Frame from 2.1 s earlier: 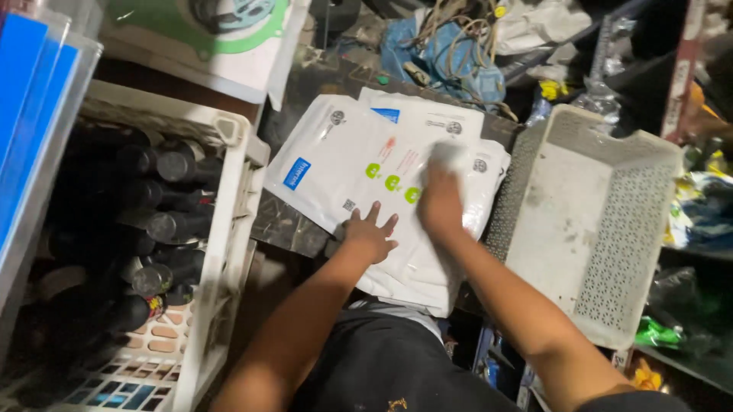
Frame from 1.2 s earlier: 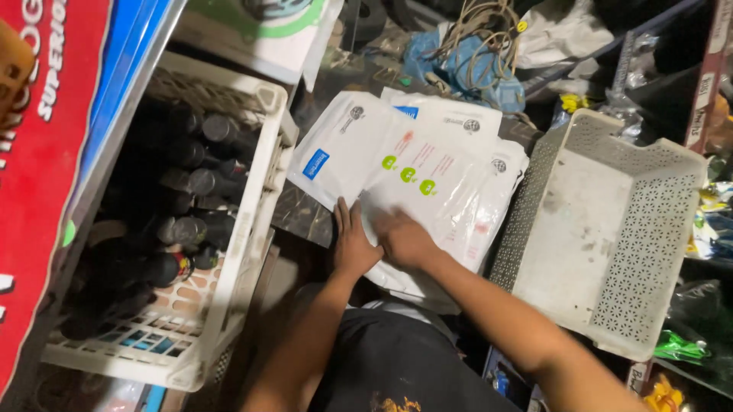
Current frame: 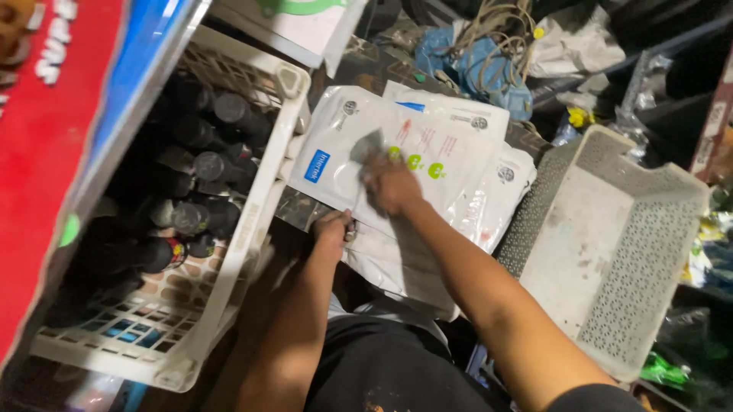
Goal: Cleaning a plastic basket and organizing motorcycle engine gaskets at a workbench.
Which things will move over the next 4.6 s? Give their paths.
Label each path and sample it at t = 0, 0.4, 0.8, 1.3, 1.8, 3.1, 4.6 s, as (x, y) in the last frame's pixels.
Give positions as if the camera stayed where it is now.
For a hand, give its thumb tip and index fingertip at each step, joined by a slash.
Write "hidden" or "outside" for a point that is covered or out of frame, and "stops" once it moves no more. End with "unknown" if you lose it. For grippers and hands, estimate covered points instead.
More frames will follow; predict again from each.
grey wiping cloth: (369, 149) (342, 163) (401, 195) (635, 280) (510, 169) (391, 182) (485, 166)
packet of yellow and green gaskets: (392, 160) (404, 159) (391, 176) (480, 222) (429, 221) (431, 197) (379, 227)
left hand: (346, 212)/(350, 217) (350, 209)/(354, 208) (358, 214)/(358, 220) (379, 195)/(313, 130) (349, 187)/(349, 191) (350, 192)/(356, 189) (298, 218)/(309, 208)
right hand: (363, 178)/(370, 173) (338, 199)/(343, 181) (389, 262)/(398, 205) (652, 322)/(626, 262) (526, 206)/(520, 174) (391, 210)/(380, 182) (467, 189)/(479, 165)

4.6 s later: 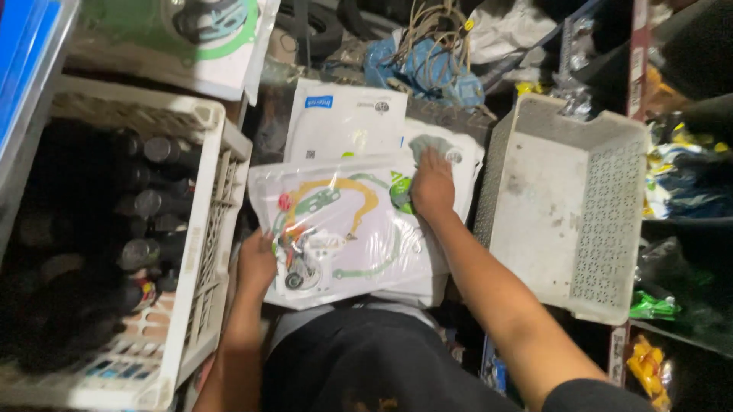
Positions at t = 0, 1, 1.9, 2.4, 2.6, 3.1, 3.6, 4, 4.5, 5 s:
grey wiping cloth: (428, 149) (430, 177) (346, 176) (328, 152) (334, 158) (316, 138) (306, 158) (325, 154) (458, 152) (428, 164)
packet of yellow and green gaskets: (346, 229) (370, 203) (386, 207) (394, 203) (392, 204) (394, 200) (390, 206) (396, 201) (374, 206) (374, 195)
left hand: (266, 239)/(276, 228) (295, 213)/(306, 213) (272, 151)/(295, 161) (272, 149)/(325, 145) (275, 153)/(312, 147) (284, 135)/(295, 165) (267, 145)/(301, 143) (281, 143)/(311, 133) (304, 200)/(304, 202) (302, 196)/(310, 198)
right hand: (419, 174)/(424, 150) (420, 197)/(431, 176) (360, 198)/(346, 180) (323, 191)/(322, 157) (321, 194)/(328, 168) (312, 170)/(314, 140) (302, 211)/(309, 167) (310, 202)/(328, 157) (429, 180)/(452, 158) (422, 180)/(430, 156)

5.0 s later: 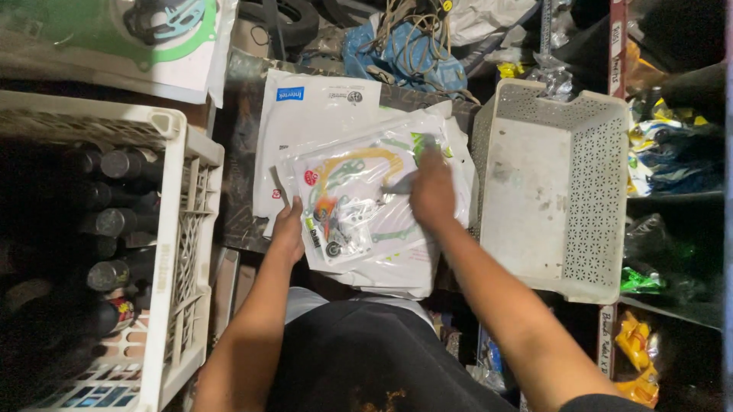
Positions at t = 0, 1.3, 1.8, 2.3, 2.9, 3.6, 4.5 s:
grey wiping cloth: (421, 158) (346, 211) (358, 196) (436, 160) (459, 151) (351, 198) (392, 183)
packet of yellow and green gaskets: (369, 192) (379, 183) (378, 175) (381, 160) (379, 153) (389, 148) (376, 151)
left hand: (296, 196)/(304, 198) (316, 194)/(315, 198) (312, 202)/(318, 204) (341, 241)/(330, 220) (339, 239)/(327, 209) (317, 198)/(338, 190) (329, 223)/(326, 222)
right hand: (416, 175)/(422, 149) (352, 246)/(342, 220) (352, 226)/(355, 202) (418, 188)/(424, 163) (441, 172)/(448, 149) (346, 238)/(348, 205) (373, 216)/(387, 191)

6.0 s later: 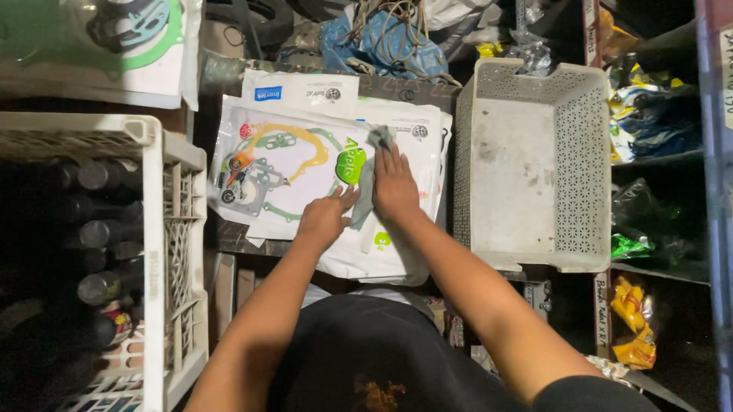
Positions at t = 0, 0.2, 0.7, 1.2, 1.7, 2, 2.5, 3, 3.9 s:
grey wiping cloth: (378, 143) (358, 207) (367, 178) (373, 142) (404, 153) (389, 175) (401, 204) (400, 211) hidden
packet of yellow and green gaskets: (295, 169) (296, 166) (296, 168) (291, 170) (296, 171) (285, 165) (285, 168) (282, 175) (497, 134)
left hand: (355, 221)/(356, 201) (349, 221)/(354, 194) (344, 220)/(356, 194) (350, 223)/(353, 197) (346, 221)/(355, 193) (370, 208)/(358, 194) (360, 219)/(347, 213) (346, 228)/(336, 207) (504, 152)/(492, 130)
right hand: (374, 176)/(378, 151) (354, 249)/(356, 217) (358, 218)/(365, 187) (370, 163)/(376, 138) (398, 176)/(408, 154) (397, 190)/(392, 172) (413, 212)/(414, 191) (422, 213)/(418, 205) (486, 211)/(494, 213)

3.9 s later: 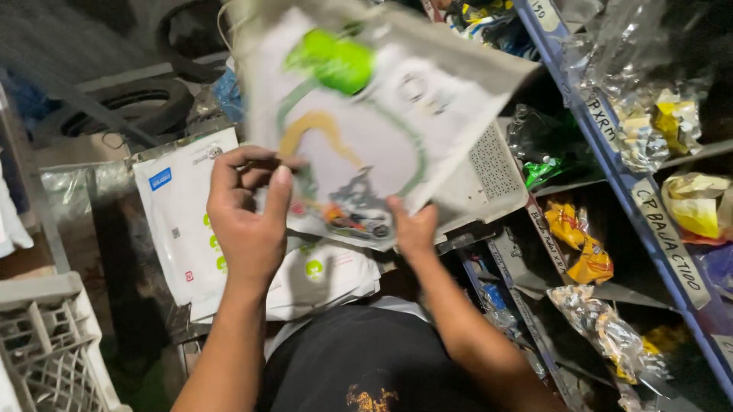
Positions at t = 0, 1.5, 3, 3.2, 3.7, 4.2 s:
grey wiping cloth: hidden (314, 196) (337, 195) (329, 201) (330, 248) (302, 211)
packet of yellow and green gaskets: (366, 126) (415, 143) stops
packet with green gasket: (183, 217) (183, 217) (181, 187) (129, 189) (125, 167) (178, 212)
left hand: (287, 170)/(267, 156) (329, 216)/(329, 212) (212, 219)/(217, 219) (210, 214)/(193, 208) (214, 179)/(202, 172) (295, 240)/(272, 211)
right hand: (386, 201)/(398, 198) (372, 178)/(369, 162) (331, 193)/(336, 179) (311, 206)/(333, 153) (313, 196)/(323, 212) (323, 200)/(307, 177)

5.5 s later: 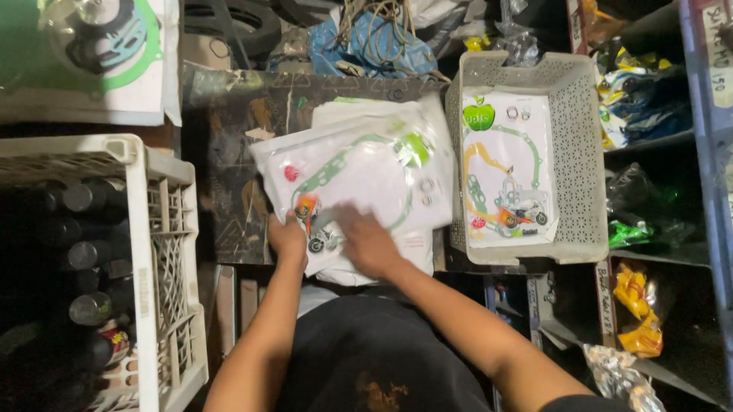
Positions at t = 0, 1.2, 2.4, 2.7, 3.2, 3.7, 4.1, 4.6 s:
grey wiping cloth: (338, 217) (409, 154) (282, 188) (282, 196) (281, 195) (276, 201) (298, 191) (322, 181)
left hand: (290, 211)/(289, 215) (305, 211)/(302, 206) (316, 237)/(314, 230) (278, 202)/(266, 186) (267, 194)/(271, 184) (263, 188)/(262, 178) (245, 188)/(265, 176) (297, 203)/(288, 201)
right hand: (345, 243)/(336, 215) (400, 182)/(406, 157) (283, 202)/(272, 174) (298, 214)/(288, 187) (296, 221)/(282, 187) (294, 230)/(278, 203) (268, 210)/(250, 189) (334, 209)/(331, 182)

